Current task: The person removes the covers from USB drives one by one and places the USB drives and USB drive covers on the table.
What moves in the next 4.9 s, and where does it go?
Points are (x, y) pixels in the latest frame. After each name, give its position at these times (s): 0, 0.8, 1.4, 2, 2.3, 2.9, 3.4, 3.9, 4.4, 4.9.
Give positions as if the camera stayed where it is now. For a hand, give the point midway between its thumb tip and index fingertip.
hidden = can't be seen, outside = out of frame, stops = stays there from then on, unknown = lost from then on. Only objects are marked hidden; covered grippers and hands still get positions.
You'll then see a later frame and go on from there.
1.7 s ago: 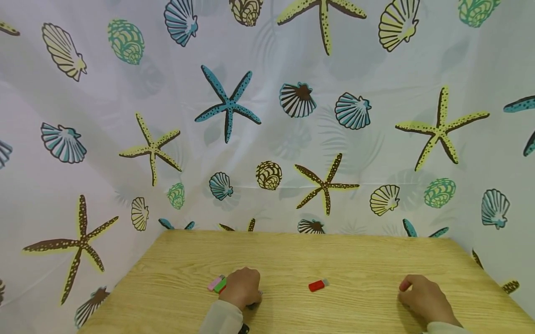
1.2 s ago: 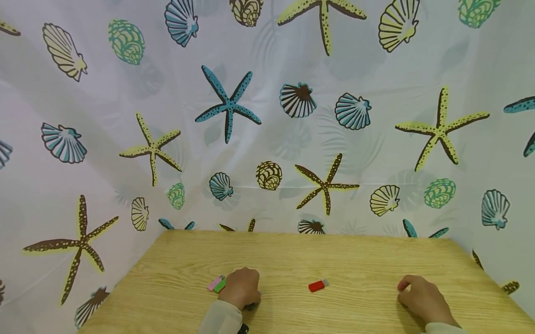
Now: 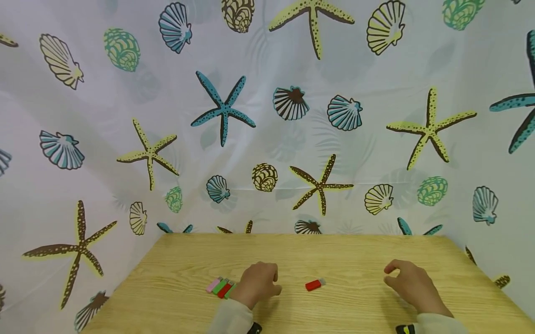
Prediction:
red USB drive: (314, 285) (314, 285) (316, 284) (317, 286) (317, 285) (314, 274) (311, 282) (313, 293) (315, 298) (311, 302)
clear plastic USB cover: (323, 282) (323, 282) (322, 282) (323, 283) (323, 284) (323, 272) (323, 281) (327, 293) (329, 298) (325, 302)
left hand: (281, 280) (314, 280) (311, 281) (310, 281) (310, 281) (308, 272) (305, 280) (305, 292) (307, 294) (315, 299)
right hand: (379, 270) (369, 266) (366, 268) (363, 267) (358, 263) (354, 260) (336, 278) (322, 292) (321, 296) (318, 299)

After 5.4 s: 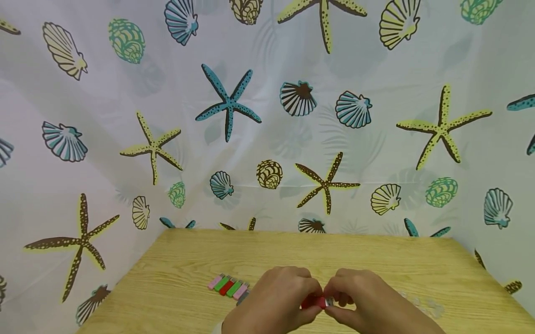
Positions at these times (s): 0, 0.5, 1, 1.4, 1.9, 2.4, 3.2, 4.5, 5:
red USB drive: (317, 302) (318, 307) (313, 309) (315, 309) (314, 307) (308, 295) (299, 285) hidden (265, 304)
clear plastic USB cover: (329, 302) (329, 306) (327, 310) (327, 309) (327, 307) (337, 298) (354, 273) (373, 280) hidden
left hand: (319, 301) (316, 304) (317, 306) (317, 304) (317, 303) (311, 292) (300, 284) (271, 287) (268, 287)
right hand: (321, 300) (321, 305) (319, 309) (319, 308) (323, 306) (330, 296) (346, 272) (367, 275) (378, 283)

